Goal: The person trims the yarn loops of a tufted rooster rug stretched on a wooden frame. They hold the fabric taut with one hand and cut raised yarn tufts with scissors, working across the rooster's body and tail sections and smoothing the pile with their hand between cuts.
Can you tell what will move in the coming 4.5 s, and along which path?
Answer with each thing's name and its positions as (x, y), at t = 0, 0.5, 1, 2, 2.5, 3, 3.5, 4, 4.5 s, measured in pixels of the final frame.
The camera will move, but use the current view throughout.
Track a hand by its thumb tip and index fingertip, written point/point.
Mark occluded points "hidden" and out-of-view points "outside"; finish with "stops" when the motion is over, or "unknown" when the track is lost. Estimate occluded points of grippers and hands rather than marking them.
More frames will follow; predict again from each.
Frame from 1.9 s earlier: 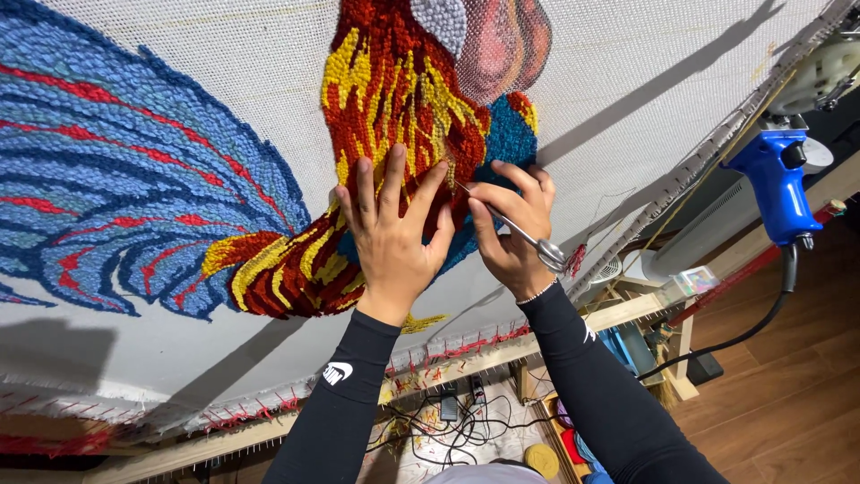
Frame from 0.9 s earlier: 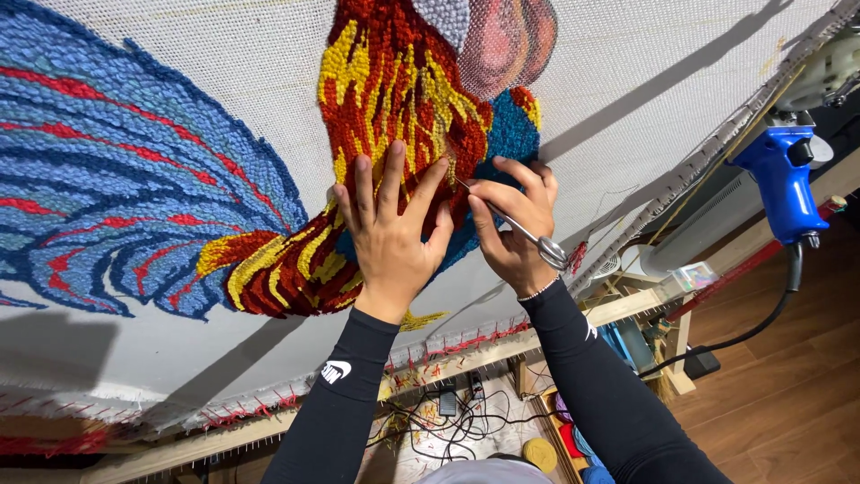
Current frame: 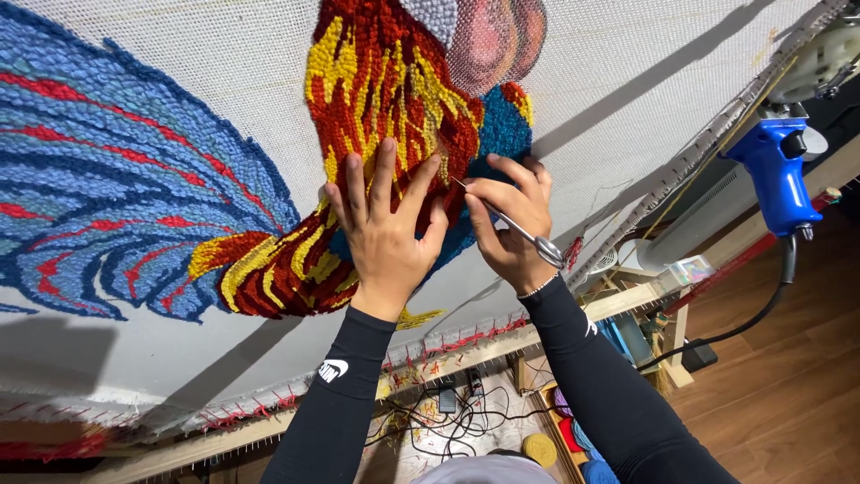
small metal scissors: (509, 222) (502, 220) (504, 219) (499, 218) (508, 217) (501, 220) (490, 219) (500, 220) (487, 224)
right hand: (469, 196)/(471, 188) (459, 190)/(461, 183) (462, 192)/(463, 185) (455, 191)/(458, 182) (460, 192)/(464, 183) (454, 189)/(457, 180) (448, 187)/(451, 175) (456, 191)/(459, 185) (448, 189)/(451, 178)

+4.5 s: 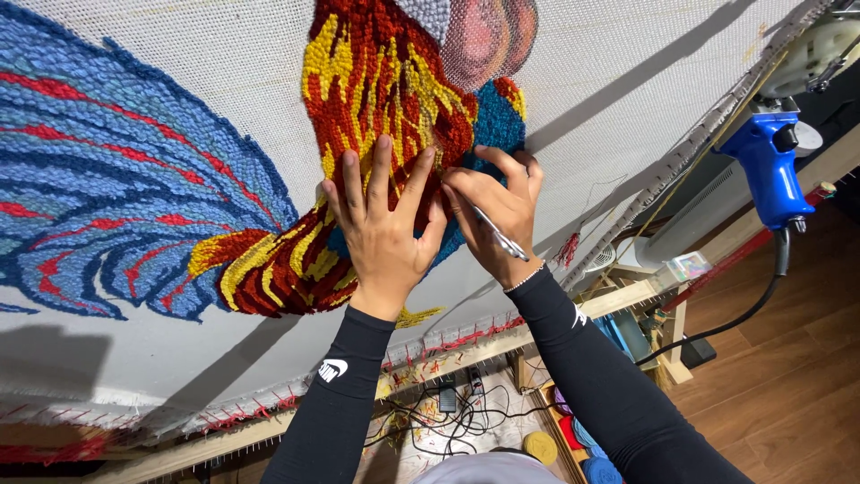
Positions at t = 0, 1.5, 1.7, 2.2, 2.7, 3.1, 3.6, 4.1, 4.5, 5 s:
small metal scissors: (486, 222) (500, 224) (497, 222) (504, 225) (497, 221) (505, 223) (497, 220) stops

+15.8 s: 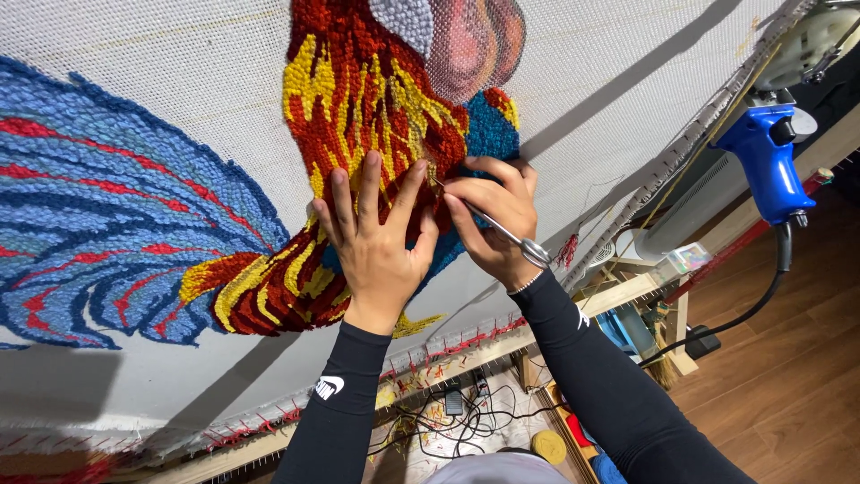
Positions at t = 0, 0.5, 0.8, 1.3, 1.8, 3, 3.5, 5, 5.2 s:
right hand: (447, 197)/(450, 189) (443, 195)/(446, 185) (444, 198)/(448, 189) (444, 196)/(448, 187) (442, 193)/(445, 183) (446, 197)/(450, 188) (445, 193)/(447, 184) (454, 212)/(456, 205) (450, 208)/(451, 202)

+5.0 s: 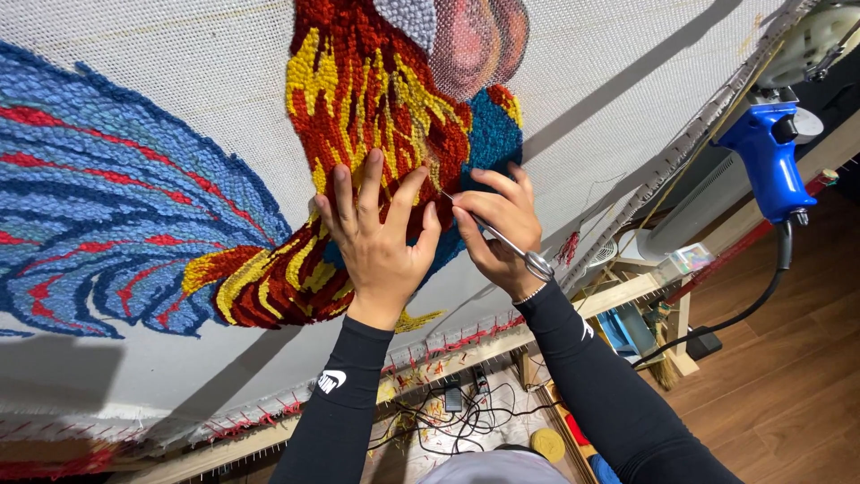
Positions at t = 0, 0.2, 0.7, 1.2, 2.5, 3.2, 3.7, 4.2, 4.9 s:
small metal scissors: (503, 238) (499, 236) (499, 235) (497, 232) (486, 229) (491, 231) stops
right hand: (456, 209)/(459, 203) (452, 205)/(454, 199) (453, 205)/(454, 199) (450, 202)/(452, 196) (441, 199)/(444, 189) (444, 201)/(447, 192) stops

